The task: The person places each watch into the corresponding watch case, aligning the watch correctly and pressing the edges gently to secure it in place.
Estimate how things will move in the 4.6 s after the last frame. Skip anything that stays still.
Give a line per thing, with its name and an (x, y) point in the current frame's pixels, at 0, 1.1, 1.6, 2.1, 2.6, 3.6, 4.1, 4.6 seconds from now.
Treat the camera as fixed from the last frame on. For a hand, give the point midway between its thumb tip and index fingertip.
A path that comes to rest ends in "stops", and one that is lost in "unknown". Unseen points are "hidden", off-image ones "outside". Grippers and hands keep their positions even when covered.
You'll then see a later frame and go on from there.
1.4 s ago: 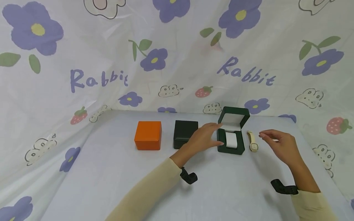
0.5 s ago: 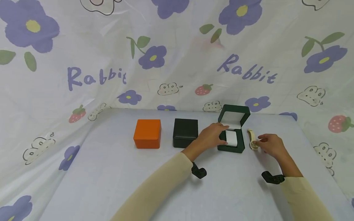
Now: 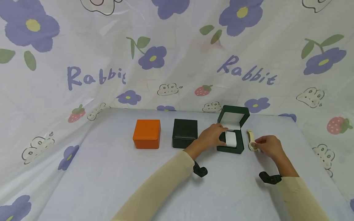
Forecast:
cream wristwatch: (252, 142) (250, 139) (250, 135) (251, 134) (243, 131) (217, 132) (213, 132) (212, 132)
white watch cushion: (231, 139) (231, 139) (231, 138) (235, 135) (226, 136) (209, 133) (205, 132) (206, 132)
left hand: (225, 135) (226, 137) (227, 135) (231, 132) (224, 132) (208, 131) (205, 130) (204, 129)
right hand: (249, 141) (246, 136) (248, 131) (247, 130) (241, 128) (216, 131) (214, 131) (213, 131)

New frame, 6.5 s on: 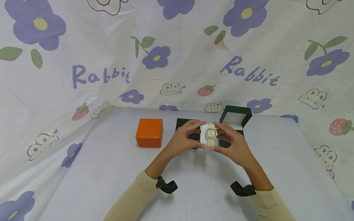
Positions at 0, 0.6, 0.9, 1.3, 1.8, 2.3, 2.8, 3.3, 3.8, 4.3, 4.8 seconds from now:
cream wristwatch: (211, 134) (212, 135) (211, 135) (210, 136) (210, 137) (210, 136) (209, 136) (209, 134) (213, 134) (221, 134) (226, 133)
white watch cushion: (209, 135) (209, 135) (209, 135) (209, 135) (209, 136) (209, 136) (208, 136) (208, 136) (212, 137) (219, 137) (225, 135)
left hand: (206, 132) (206, 133) (206, 133) (207, 134) (206, 134) (206, 134) (206, 134) (206, 133) (210, 135) (217, 134) (222, 133)
right hand: (211, 134) (211, 131) (211, 131) (210, 132) (210, 133) (210, 132) (210, 132) (211, 135) (215, 136) (221, 135) (226, 134)

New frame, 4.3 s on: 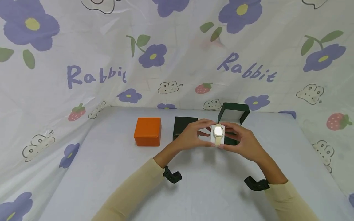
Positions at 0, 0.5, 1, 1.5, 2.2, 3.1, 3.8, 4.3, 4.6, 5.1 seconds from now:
cream wristwatch: (218, 131) (224, 131) (229, 130) (233, 129) (232, 130) (232, 131) (231, 137) stops
white watch cushion: (217, 134) (223, 133) (228, 131) (232, 132) (232, 133) (231, 133) (230, 138) stops
left hand: (215, 132) (220, 131) (225, 128) (228, 129) (228, 130) (228, 132) (222, 131) stops
right hand: (219, 133) (224, 131) (228, 130) (232, 130) (232, 131) (232, 132) (245, 115) (241, 101) (239, 102) (234, 106)

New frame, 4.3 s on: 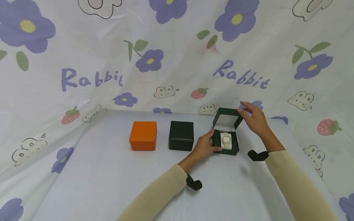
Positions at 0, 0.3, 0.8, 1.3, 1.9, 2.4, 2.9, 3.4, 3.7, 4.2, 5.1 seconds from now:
green watch case: (227, 131) (227, 131) (226, 132) (227, 133) (227, 136) (228, 137) stops
right hand: (236, 106) (234, 106) (229, 111) (231, 115) (230, 120) (229, 126) (230, 130) (229, 133) (229, 135) (229, 138) (228, 139)

